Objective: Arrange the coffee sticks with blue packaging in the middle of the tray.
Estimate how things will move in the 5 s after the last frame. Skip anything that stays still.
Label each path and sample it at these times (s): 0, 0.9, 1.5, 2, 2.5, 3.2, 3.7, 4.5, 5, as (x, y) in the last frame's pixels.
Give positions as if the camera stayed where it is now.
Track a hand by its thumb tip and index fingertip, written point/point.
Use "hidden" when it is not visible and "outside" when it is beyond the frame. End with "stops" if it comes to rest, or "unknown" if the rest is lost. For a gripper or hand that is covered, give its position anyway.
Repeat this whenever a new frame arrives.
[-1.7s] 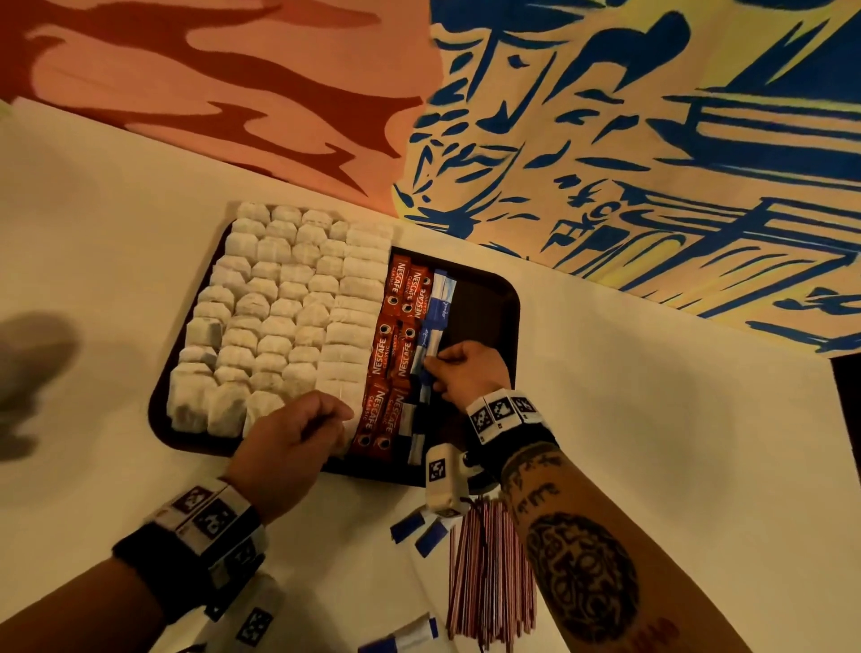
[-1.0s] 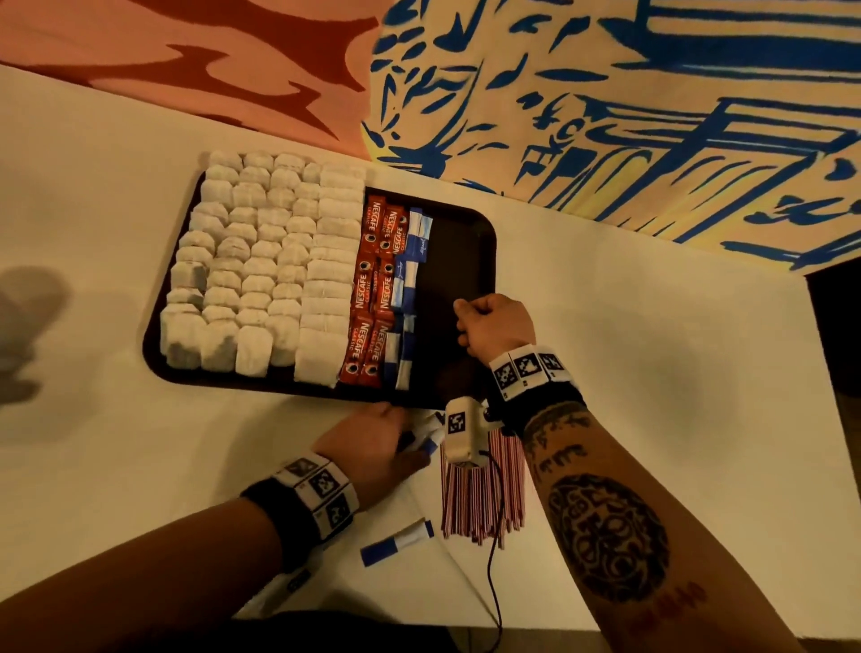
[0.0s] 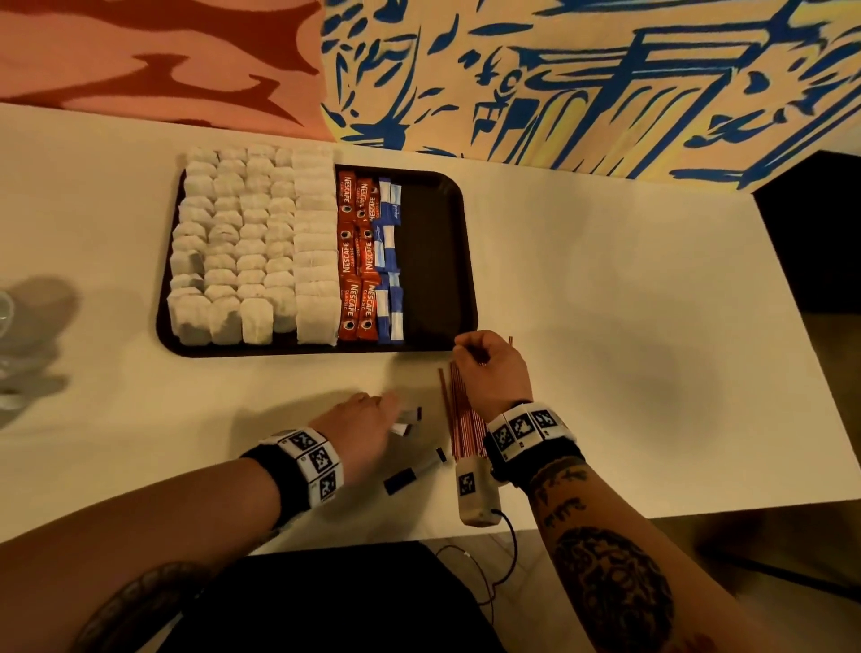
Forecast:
blue and white coffee stick: (414, 471) (384, 307) (391, 285) (399, 254) (386, 308) hidden hidden (387, 312) (387, 312)
blue and white coffee stick: (401, 428) (373, 306) (376, 295) (333, 263) (321, 273) (386, 270) (389, 228) (377, 194) (381, 198)
blue and white coffee stick: (406, 416) (366, 309) (371, 299) (328, 266) (317, 275) (369, 282) (361, 258) (339, 244) (373, 232)
left hand: (384, 426)/(396, 413) (395, 304)/(396, 312) (401, 294)/(399, 303) (349, 246)/(350, 268) (332, 257)/(337, 274) (382, 279)/(393, 289) (378, 247)/(385, 252) (355, 228)/(367, 244) (378, 241)/(385, 234)
right hand: (461, 345)/(456, 338) (411, 300)/(397, 295) (400, 273)/(397, 278) (397, 238)/(400, 245) (385, 294)/(392, 294) (382, 271)/(382, 286) (389, 228)/(393, 244) (378, 183)/(394, 187) (384, 223)/(385, 226)

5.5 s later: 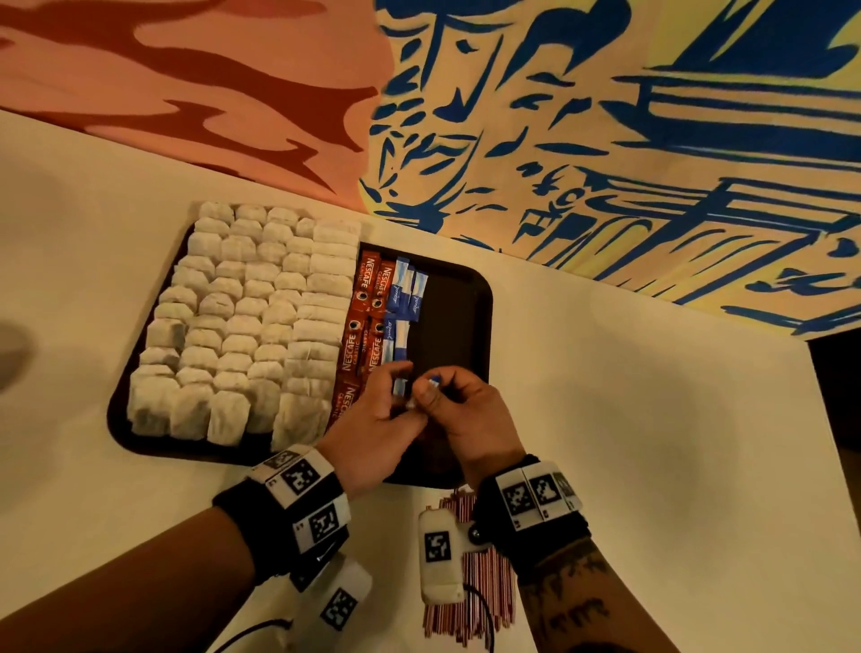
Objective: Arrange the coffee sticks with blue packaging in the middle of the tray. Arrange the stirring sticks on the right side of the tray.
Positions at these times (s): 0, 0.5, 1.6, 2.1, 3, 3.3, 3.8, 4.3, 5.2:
blue and white coffee stick: (422, 390) (409, 352) (413, 289) stops
bunch of red stirring sticks: (494, 572) (494, 572) (494, 572) (494, 572) (490, 536) (530, 524) (420, 548) (425, 506) (447, 355)
left hand: (424, 405)/(416, 361) (391, 371)/(390, 367) (361, 411)/(369, 415) (369, 418)/(375, 428) (312, 500)/(318, 512) (307, 497)/(316, 508) (368, 465)/(412, 498) (381, 478)/(419, 507) (273, 384)/(289, 386)
right hand: (416, 385)/(418, 386) (408, 348)/(407, 356) (411, 272)/(427, 283) (445, 286)/(452, 299) (490, 523)/(505, 521) (522, 511)/(527, 512) (357, 524)/(376, 520) (378, 478)/(373, 507) (432, 360)/(460, 354)

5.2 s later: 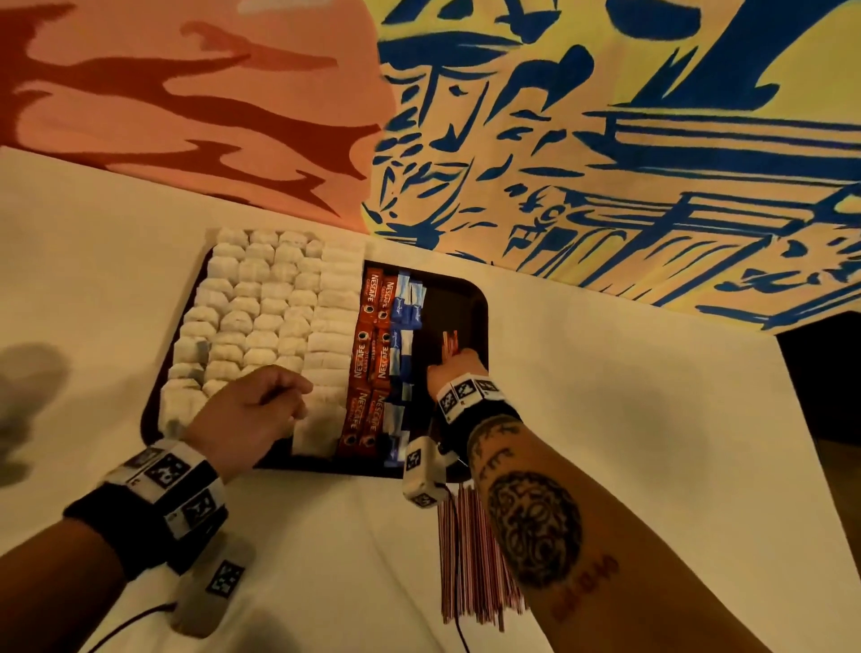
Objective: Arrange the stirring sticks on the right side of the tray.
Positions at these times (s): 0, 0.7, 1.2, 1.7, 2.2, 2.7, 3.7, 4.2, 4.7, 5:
bunch of red stirring sticks: (449, 361) (431, 375) stops
bunch of red stirring sticks: (484, 555) (484, 555) (484, 555) (484, 555) (483, 521) (501, 510) (448, 452) (477, 387) (460, 361) (457, 360)
left hand: (297, 390)/(312, 391) (302, 421)/(318, 423) (298, 428)/(313, 429) (360, 444)/(373, 448) (411, 508)/(421, 512) (387, 510)/(393, 518) (419, 419)/(449, 428) (415, 436)/(430, 448) (312, 400)/(325, 407) (306, 447)/(309, 444)
right hand: (436, 366)/(461, 359) (414, 362)/(452, 355) (428, 385)/(453, 375) (472, 388)/(488, 385) (443, 518)/(506, 509) (495, 510)/(504, 511) (387, 441)/(409, 439) (453, 345)/(451, 384) (458, 358)/(477, 341) (452, 369)/(473, 343)

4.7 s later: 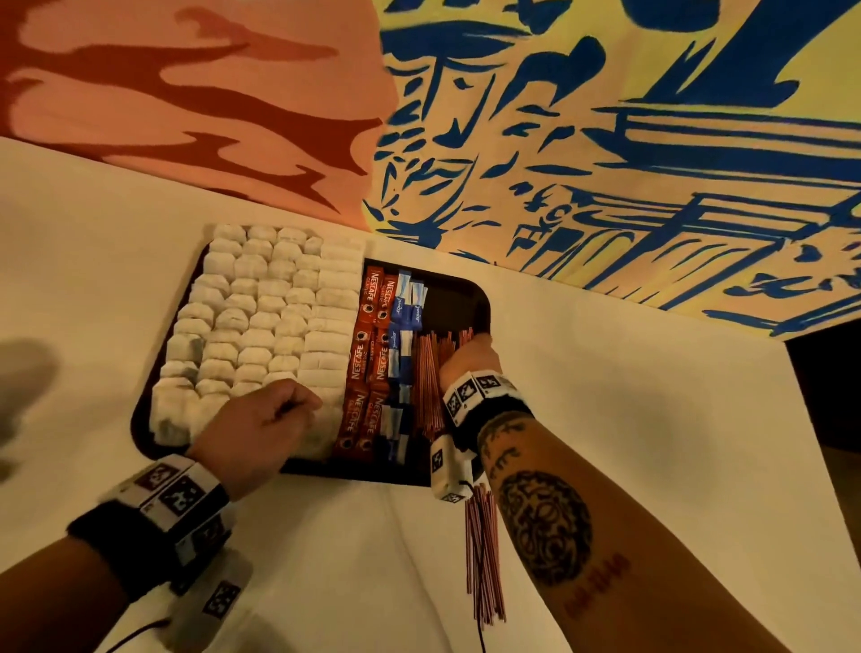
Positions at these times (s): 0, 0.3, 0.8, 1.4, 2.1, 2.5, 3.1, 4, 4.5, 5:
small bunch of red stirring sticks: (484, 555) (484, 555) (484, 555) (484, 526) (465, 542) (546, 546) (491, 552) (527, 552) (475, 568) (519, 556)
left hand: (307, 402)/(320, 409) (300, 450)/(303, 448) (288, 465)/(301, 467) (361, 488)/(373, 490) (379, 519)/(391, 529) (397, 508)/(409, 520) (399, 525)/(417, 491) (353, 511)/(384, 469) (355, 511)/(384, 470) (364, 486)/(395, 464)
right hand: (458, 360)/(478, 343) (452, 371)/(474, 344) (459, 387)/(472, 362) (463, 511)/(506, 506) (477, 534)/(477, 520) (536, 515)/(539, 516) (470, 537)/(480, 543) (517, 536)/(525, 520) (469, 563)/(484, 560) (509, 528)/(514, 536)

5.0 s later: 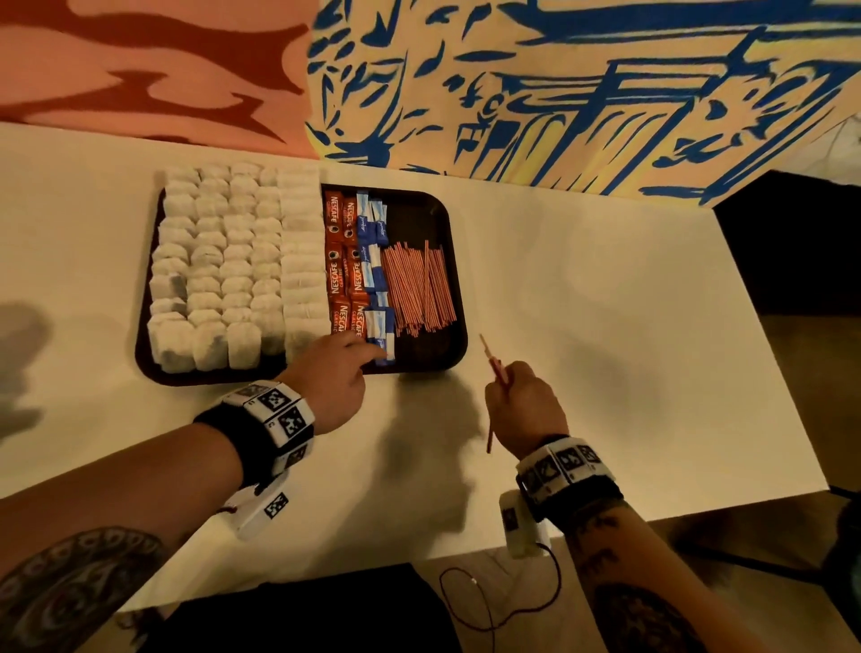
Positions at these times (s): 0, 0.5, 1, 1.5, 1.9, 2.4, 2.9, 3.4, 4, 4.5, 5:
small bunch of red stirring sticks: (500, 376) (482, 236) (410, 259) (414, 237) (420, 259) (422, 254) (425, 233) (421, 256) hidden hidden (392, 244)
left hand: (363, 366)/(387, 347) (396, 283)/(440, 331) (392, 297)/(416, 302) (422, 325)/(428, 328) (420, 339)/(425, 346) (426, 321)/(429, 333) (336, 312)/(359, 312) (307, 329)/(327, 323) (296, 331)/(314, 329) (275, 312)/(291, 307) (160, 324)/(153, 321)
right hand: (494, 381)/(499, 388) (448, 218)/(436, 235) (355, 284)/(373, 296) (417, 216)/(409, 247) (426, 241)/(414, 238) (415, 283)/(410, 288) (432, 256)/(433, 255) (420, 269)/(432, 257) (425, 262)/(403, 235) (427, 252)/(406, 221) (454, 352)/(463, 327)

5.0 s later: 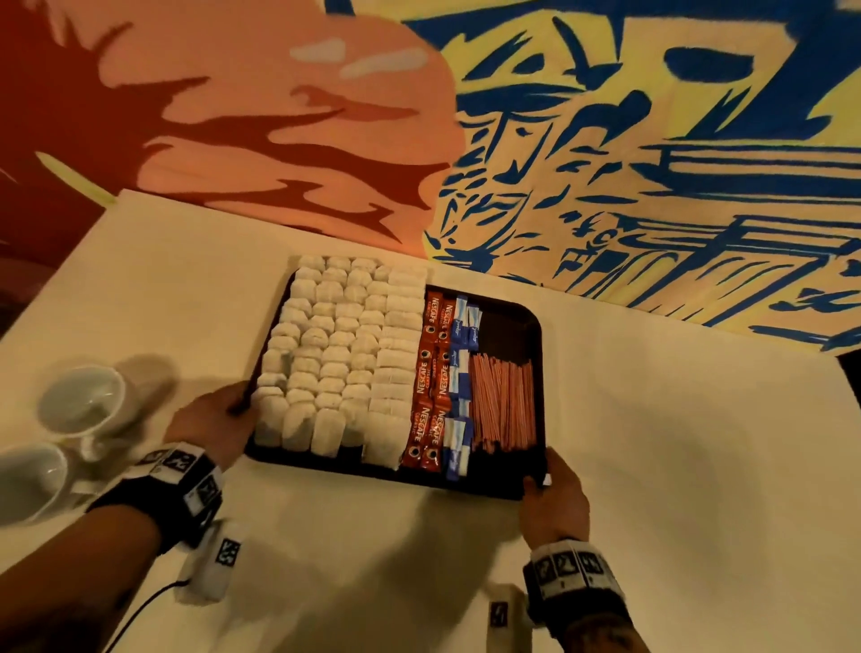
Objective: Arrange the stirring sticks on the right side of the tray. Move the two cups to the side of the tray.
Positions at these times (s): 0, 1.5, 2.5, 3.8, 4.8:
black tray of tea bags and sachets: (398, 380) (371, 337) (373, 330) (330, 333) (330, 333)
white cup: (85, 403) (85, 403) (85, 403) (108, 392) (229, 221)
white cup: (27, 485) (27, 485) (27, 485) (66, 479) (211, 291)
left hand: (264, 399)/(257, 392) (226, 384)/(228, 351) (224, 364)/(218, 349) (61, 510)/(16, 424) (196, 315)/(182, 247)
right hand: (530, 478)/(543, 450) (501, 427)/(516, 404) (504, 415)/(524, 399) (45, 425)/(86, 354) (191, 230)/(224, 195)

